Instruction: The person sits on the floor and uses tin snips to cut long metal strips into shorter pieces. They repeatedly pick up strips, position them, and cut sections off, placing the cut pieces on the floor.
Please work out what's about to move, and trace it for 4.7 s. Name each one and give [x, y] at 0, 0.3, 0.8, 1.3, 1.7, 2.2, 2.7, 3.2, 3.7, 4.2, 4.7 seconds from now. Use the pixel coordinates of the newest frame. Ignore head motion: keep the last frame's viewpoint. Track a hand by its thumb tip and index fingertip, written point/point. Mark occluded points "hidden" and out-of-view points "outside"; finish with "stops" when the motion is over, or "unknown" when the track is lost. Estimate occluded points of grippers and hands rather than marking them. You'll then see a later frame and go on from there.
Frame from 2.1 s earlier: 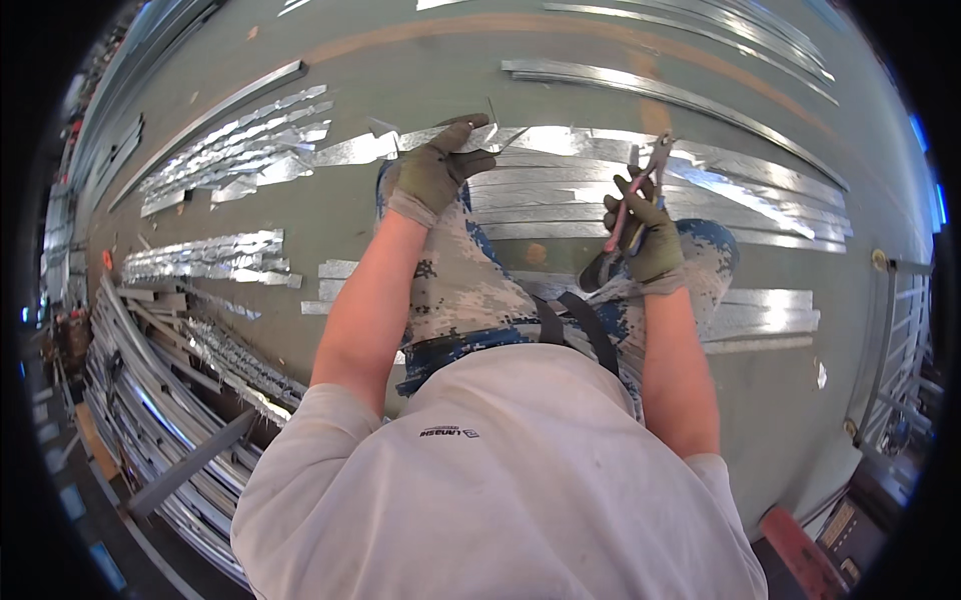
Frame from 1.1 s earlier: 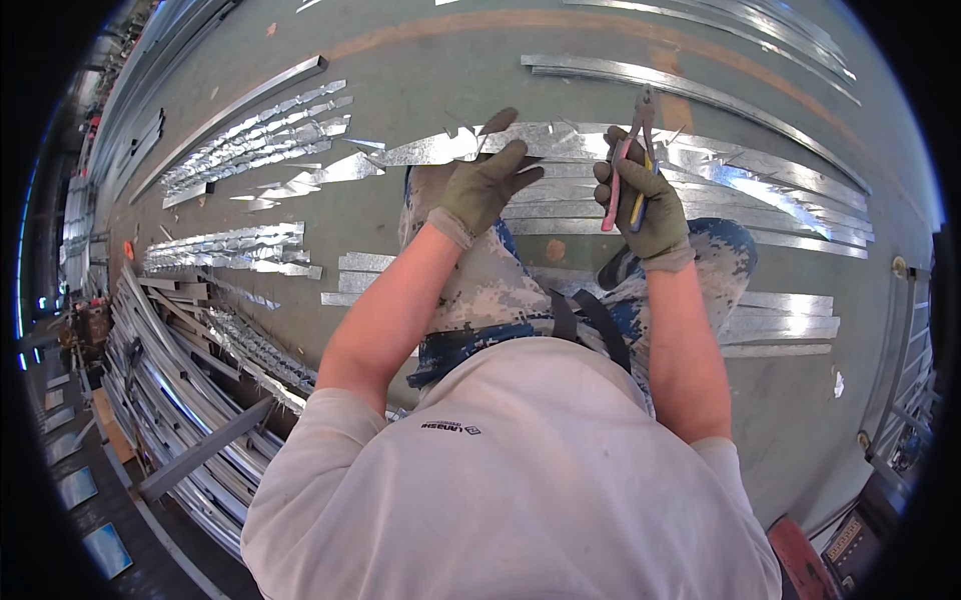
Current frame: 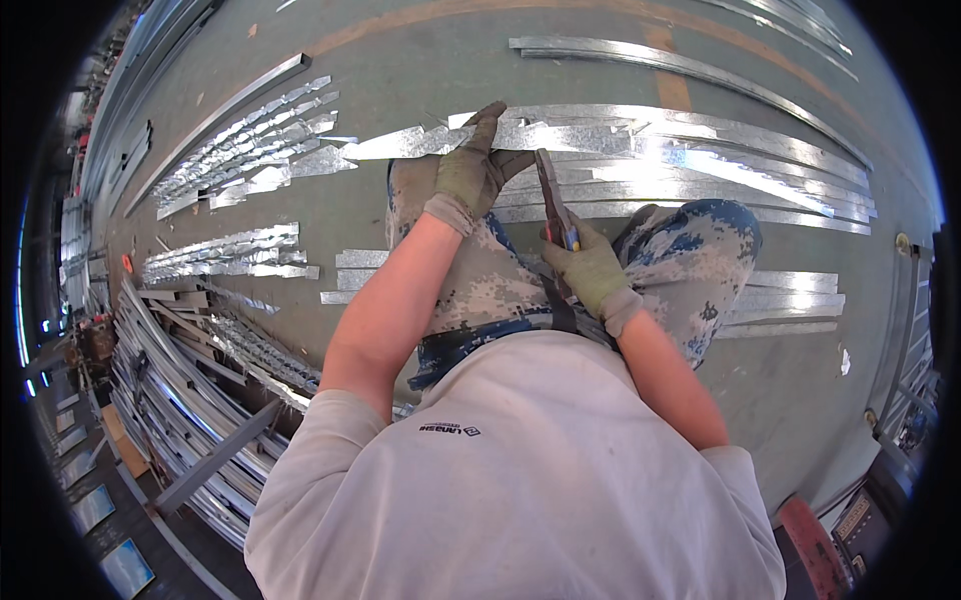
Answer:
pliers with pink and yellow-blue handles: [554, 207] [554, 208] [552, 205] [553, 208] [555, 220] [552, 221] [559, 222] [562, 219] [567, 204] [575, 188] [600, 213]
long notched shiny metal strip: [526, 136] [526, 138] [524, 141] [533, 141] [540, 145] [549, 137] [552, 138] [551, 138] [552, 138] [554, 135] [538, 131]
left hand: [485, 117]/[504, 106] [488, 118]/[504, 109] [488, 119]/[504, 107] [502, 123]/[527, 121] [503, 123]/[526, 119] [501, 124]/[523, 115] [503, 120]/[523, 114] [507, 124]/[523, 114] [518, 126]/[530, 117] [531, 120]/[539, 110] [506, 118]/[520, 109]
right hand: [547, 248]/[546, 222] [544, 247]/[546, 220] [538, 243]/[544, 223] [536, 242]/[542, 227] [536, 253]/[537, 241] [541, 249]/[522, 225] [544, 245]/[547, 238] [544, 240]/[541, 219] [543, 237]/[559, 217] [568, 231]/[593, 204] [580, 249]/[599, 226]

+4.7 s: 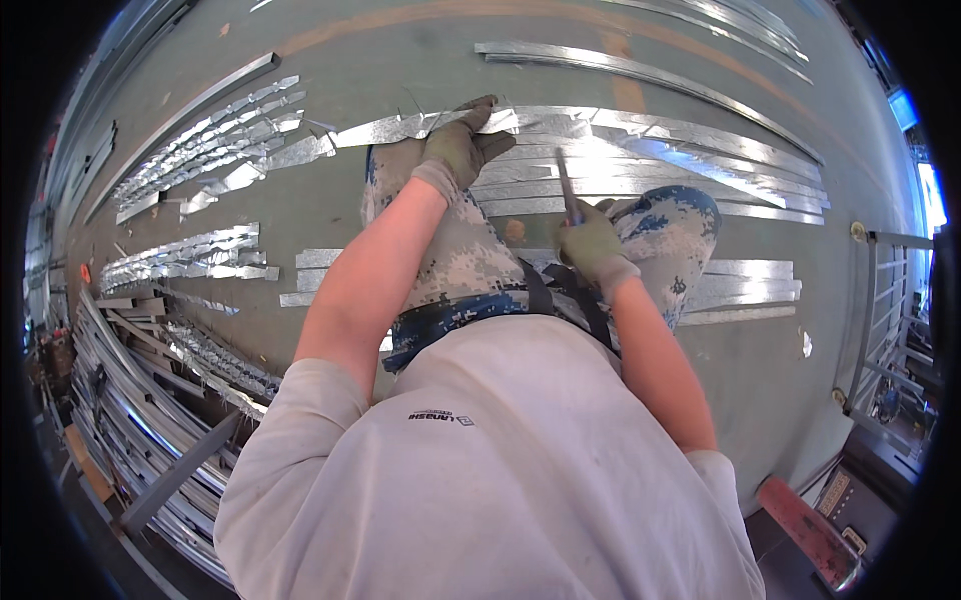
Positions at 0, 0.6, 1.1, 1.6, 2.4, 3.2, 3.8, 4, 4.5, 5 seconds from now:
pliers with pink and yellow-blue handles: [569, 195] [631, 167] [623, 144] [631, 151] [620, 154] [587, 176] [540, 208] [530, 200] stops
long notched shiny metal strip: [510, 120] [459, 106] [460, 112] [453, 120] [454, 129] [467, 125] [475, 127] [478, 129] stops
left hand: [480, 107]/[494, 99] [445, 91]/[457, 82] [435, 100]/[446, 89] [422, 116]/[442, 100] [513, 116]/[523, 109] [480, 108]/[495, 106] [464, 105]/[491, 107] stops
right hand: [552, 229]/[568, 209] [629, 161]/[622, 134] [624, 144]/[617, 116] [629, 150]/[622, 119] [616, 156]/[609, 125] [585, 165]/[573, 145] [529, 241]/[524, 222] [523, 239]/[520, 224] [520, 228]/[518, 211] [515, 225]/[522, 210]

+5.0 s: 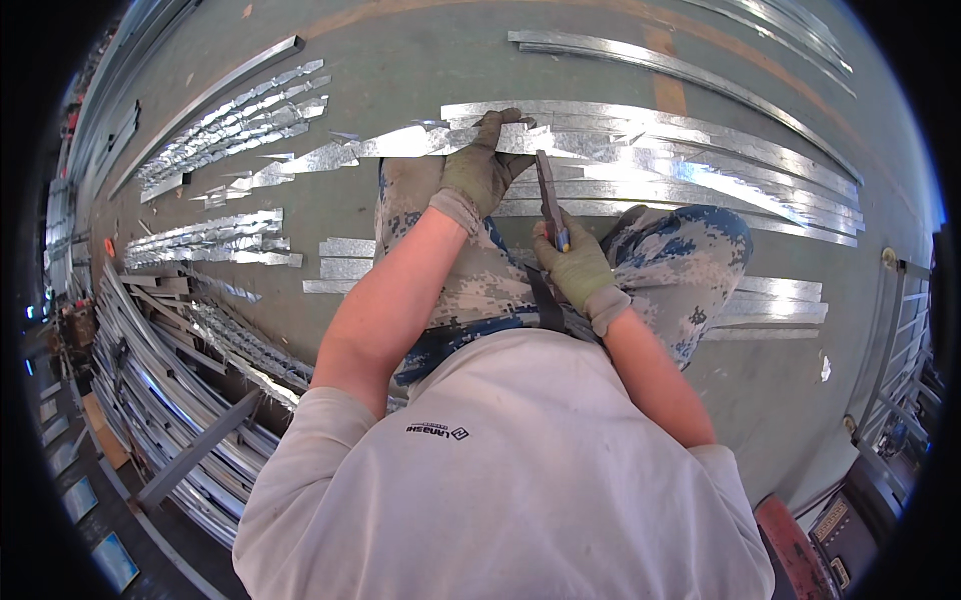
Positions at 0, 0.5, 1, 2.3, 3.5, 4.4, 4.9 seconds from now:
pliers with pink and yellow-blue handles: [551, 207] [547, 204] [543, 210] [560, 219] [557, 219] [565, 202] [563, 191]
long notched shiny metal strip: [508, 139] [513, 139] [516, 144] [528, 133] [528, 134] [532, 136] [529, 128]
left hand: [486, 114]/[516, 116] [502, 117]/[522, 117] [513, 127]/[534, 125] [519, 121]/[541, 114] [523, 121]/[545, 116] [529, 121]/[549, 120] [535, 120]/[551, 119]
right hand: [535, 242]/[544, 222] [530, 236]/[534, 234] [526, 247]/[528, 241] [542, 243]/[537, 230] [537, 227]/[536, 220] [541, 233]/[555, 217] [557, 235]/[581, 209]

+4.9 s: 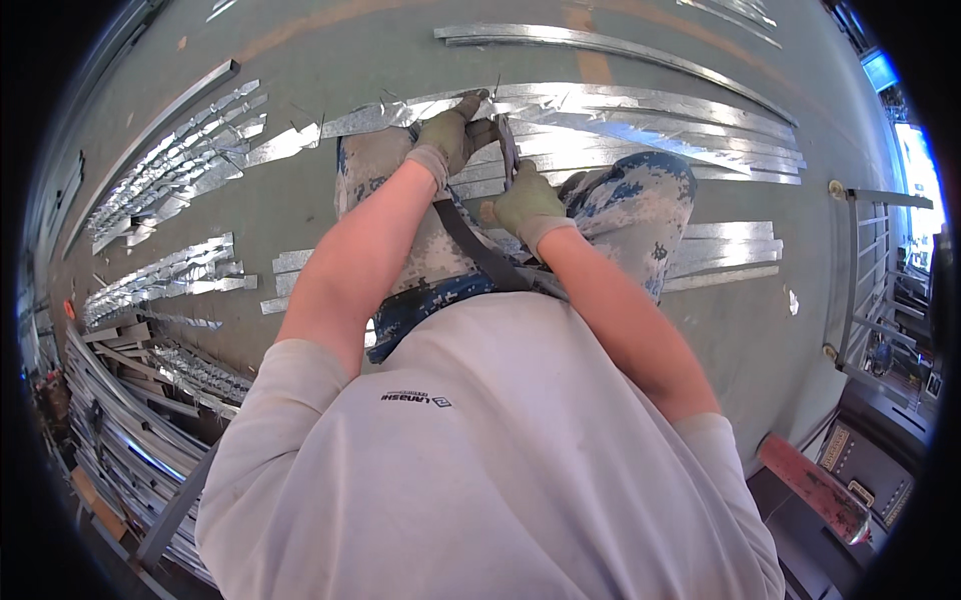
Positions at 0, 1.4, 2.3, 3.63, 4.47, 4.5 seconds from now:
pliers with pink and yellow-blue handles: [508, 157] [545, 183] [533, 168] [524, 182] stops
long notched shiny metal strip: [468, 105] [484, 117] [462, 114] [470, 110] stops
left hand: [474, 95]/[488, 94] [518, 115]/[520, 116] [485, 91]/[507, 91] [468, 92]/[490, 88] stops
right hand: [508, 199]/[528, 173] [532, 191]/[533, 186] [524, 186]/[522, 197] [520, 188]/[495, 179] [513, 189]/[508, 187] [512, 190]/[508, 188]

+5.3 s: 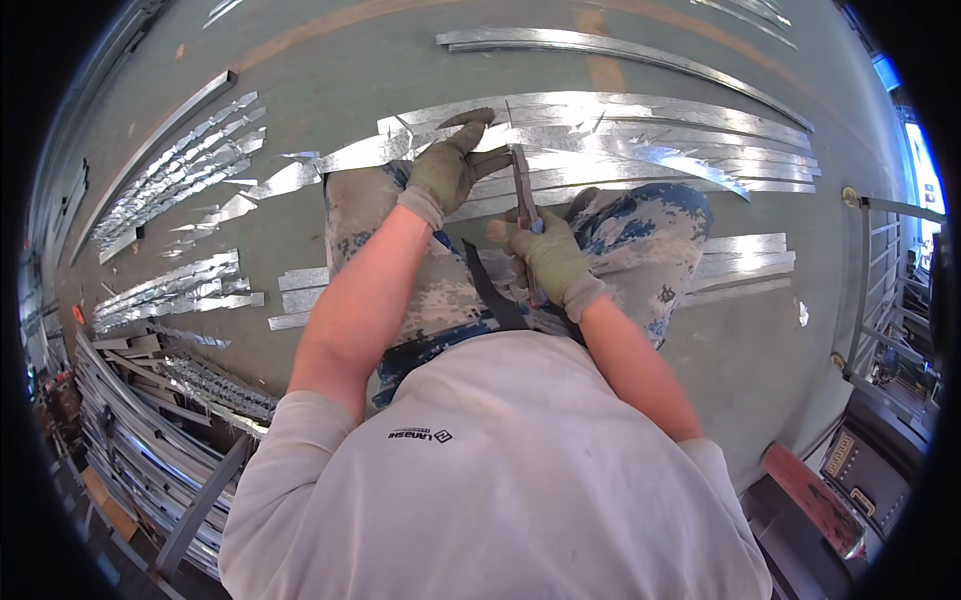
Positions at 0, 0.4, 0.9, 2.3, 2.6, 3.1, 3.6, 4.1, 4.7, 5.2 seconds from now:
pliers with pink and yellow-blue handles: [527, 210] [526, 184] [531, 192] [524, 225] [526, 228] [606, 180] [508, 214] stops
long notched shiny metal strip: [466, 139] [468, 129] [462, 132] [455, 140] [453, 139] [422, 131] [413, 135] [413, 131] [425, 132] [430, 132]
left hand: [475, 123]/[491, 116] [479, 117]/[494, 111] [479, 120]/[494, 113] [470, 126]/[486, 115] [461, 123]/[476, 112] [415, 116]/[435, 100] [419, 115]/[437, 102] [430, 115]/[446, 103] stops
right hand: [503, 230]/[510, 221] [513, 229]/[543, 209] [523, 234]/[543, 202] [515, 224]/[491, 214] [518, 234]/[505, 226] [603, 174]/[585, 147] [499, 241]/[489, 227] [504, 238]/[470, 223] [516, 242]/[467, 224] [512, 228]/[462, 234]

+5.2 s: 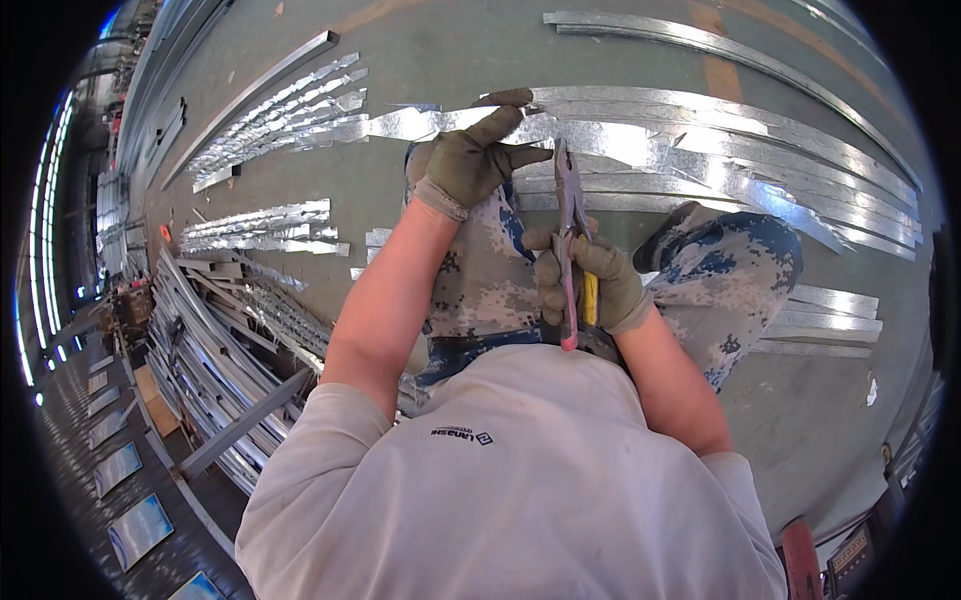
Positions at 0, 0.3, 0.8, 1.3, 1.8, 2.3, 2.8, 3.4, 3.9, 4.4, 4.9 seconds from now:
pliers with pink and yellow-blue handles: [572, 231] [575, 231] [575, 232] [637, 229] [697, 161] [668, 124] [659, 180] [655, 251] [606, 232] [610, 204] [610, 203]
long notched shiny metal strip: [508, 126] [508, 127] [512, 125] [517, 122] [495, 108] [484, 101] [497, 111] [527, 109] stops
left hand: [501, 114]/[522, 97] [509, 115]/[529, 100] [518, 110]/[536, 97] [512, 104]/[532, 93] [489, 95]/[522, 82] [507, 117]/[525, 80] [533, 77]/[570, 71] [549, 86]/[575, 82] [545, 80]/[574, 79] [559, 86]/[591, 91] [559, 88]/[592, 96]
right hand: [576, 245]/[529, 239] [572, 233]/[535, 234] [564, 226]/[536, 232] [626, 229]/[611, 202] [701, 149]/[693, 121] [668, 108]/[650, 83] [645, 164]/[633, 149] [628, 263]/[632, 238] [578, 270]/[591, 262] [584, 237]/[598, 241] [587, 233]/[596, 240]

